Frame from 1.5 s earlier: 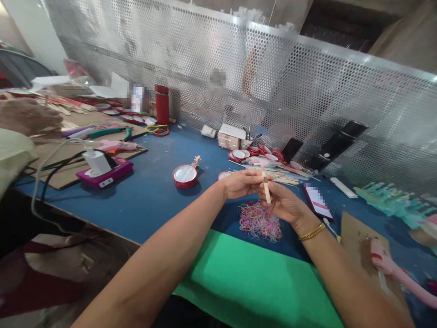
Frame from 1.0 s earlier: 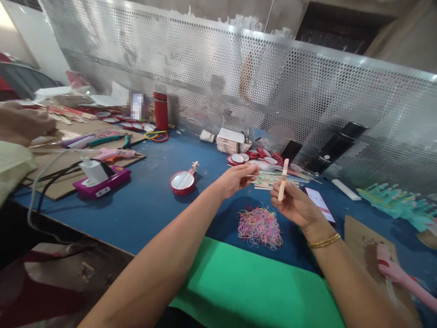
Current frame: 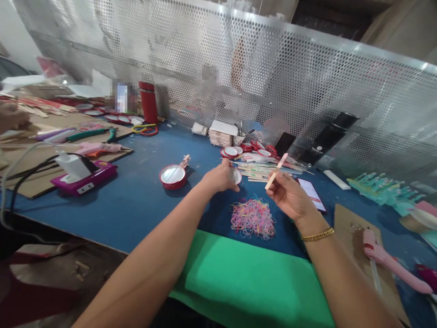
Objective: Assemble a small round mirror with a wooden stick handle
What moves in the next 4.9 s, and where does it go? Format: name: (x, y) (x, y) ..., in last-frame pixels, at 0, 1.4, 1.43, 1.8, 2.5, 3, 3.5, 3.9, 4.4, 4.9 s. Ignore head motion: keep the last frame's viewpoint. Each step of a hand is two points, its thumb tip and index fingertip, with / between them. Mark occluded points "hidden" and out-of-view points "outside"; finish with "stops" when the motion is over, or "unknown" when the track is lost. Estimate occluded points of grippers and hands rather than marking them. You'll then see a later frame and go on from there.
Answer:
flat wooden handle stick: (276, 171) (278, 170) (278, 170) (278, 171) (289, 171) (283, 173) (279, 173) (277, 172) stops
small round red-rimmed mirror: (235, 177) (260, 192) (260, 192) (261, 192) (258, 191) (260, 192) (263, 197) (263, 195) stops
left hand: (239, 193)/(233, 167) (269, 185)/(268, 188) (269, 185)/(268, 188) (269, 186)/(267, 188) (261, 188)/(261, 180) (263, 189)/(263, 183) (265, 195)/(259, 189) (263, 193)/(257, 187) stops
right hand: (277, 174)/(274, 174) (276, 175)/(276, 176) (276, 175)/(276, 176) (281, 173)/(278, 172) (291, 169)/(289, 169) (285, 171)/(283, 172) (283, 172)/(281, 172) (277, 174)/(276, 173) (276, 175)/(273, 174) (274, 175)/(273, 174)

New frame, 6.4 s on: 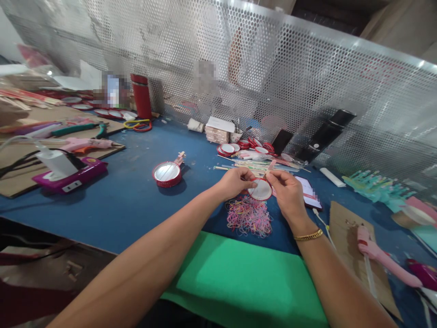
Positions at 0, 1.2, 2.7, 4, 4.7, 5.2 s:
right hand: (268, 175)/(267, 173) (268, 175)/(266, 173) (261, 181)/(260, 179) (262, 180)/(260, 178) (264, 179)/(264, 180) (265, 179)/(264, 180)

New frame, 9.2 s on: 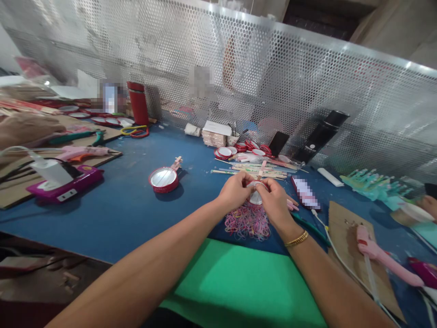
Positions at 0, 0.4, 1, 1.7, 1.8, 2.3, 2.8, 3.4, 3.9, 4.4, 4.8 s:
flat wooden handle stick: (262, 169) (261, 170) (260, 169) (249, 164) (249, 164) (250, 164) (248, 164) (236, 173) (227, 179) (226, 183) hidden
small round red-rimmed mirror: (255, 193) (255, 193) (254, 193) (250, 184) (250, 185) (251, 184) (250, 185) (228, 180) (218, 191) (216, 195) hidden
left hand: (256, 188)/(252, 184) (255, 189)/(254, 183) (253, 189)/(251, 183) (248, 182)/(247, 175) (248, 182)/(247, 176) (250, 182)/(249, 177) (250, 183)/(248, 180) (226, 177)/(229, 172) (220, 183)/(219, 181) (224, 182)/(217, 182) (226, 175)/(222, 177)
right hand: (258, 185)/(257, 187) (258, 185)/(257, 187) (255, 184)/(254, 185) (258, 183)/(255, 186) (257, 185)/(256, 186) (256, 184)/(256, 186) (255, 184)/(255, 187) (261, 181)/(261, 177) (272, 179)/(270, 175) (248, 179)/(244, 180) (240, 175)/(241, 176)

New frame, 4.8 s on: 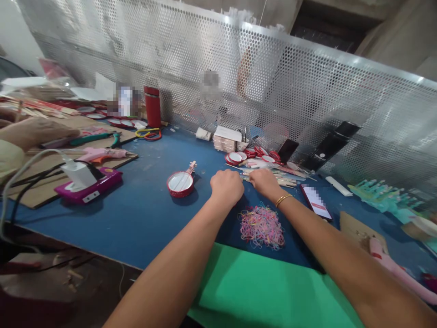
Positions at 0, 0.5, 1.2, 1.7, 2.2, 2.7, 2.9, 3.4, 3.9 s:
chopsticks in plastic wrapper: hidden (266, 167) (261, 166) (253, 161) (249, 163) hidden hidden hidden hidden
short thin bamboo stick: hidden hidden hidden (235, 220) (235, 220) (235, 220) (235, 220) (235, 220) (232, 208)
left hand: (241, 181)/(235, 182) (258, 183)/(262, 180) (254, 182)/(255, 183) (250, 179)/(250, 178) (253, 173)/(251, 172) (229, 158)/(229, 155) (231, 158)/(232, 156) (243, 163)/(250, 164) (242, 162)/(247, 164)
right hand: (251, 180)/(252, 181) (265, 176)/(266, 177) (260, 179)/(262, 176) (254, 187)/(253, 188) (256, 181)/(256, 182) (238, 210)/(240, 209) (234, 213)/(237, 213) (258, 193)/(257, 196) (242, 200)/(242, 203)

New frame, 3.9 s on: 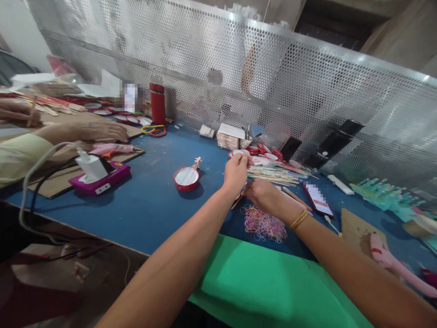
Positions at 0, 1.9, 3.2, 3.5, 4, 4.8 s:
short thin bamboo stick: (238, 200) (261, 224) (271, 184) (268, 179) (266, 172) (283, 179)
green-handled cutting pliers: (324, 232) (324, 232) (324, 232) (311, 227) (308, 215) (300, 185)
left hand: (247, 157)/(252, 159) (251, 161)/(254, 162) (276, 176)/(276, 181) (266, 175)/(272, 176) (276, 177)/(277, 182) (294, 185)/(301, 188)
right hand: (246, 195)/(246, 198) (273, 228)/(271, 231) (296, 219)/(301, 216) (312, 239)/(320, 247) unknown

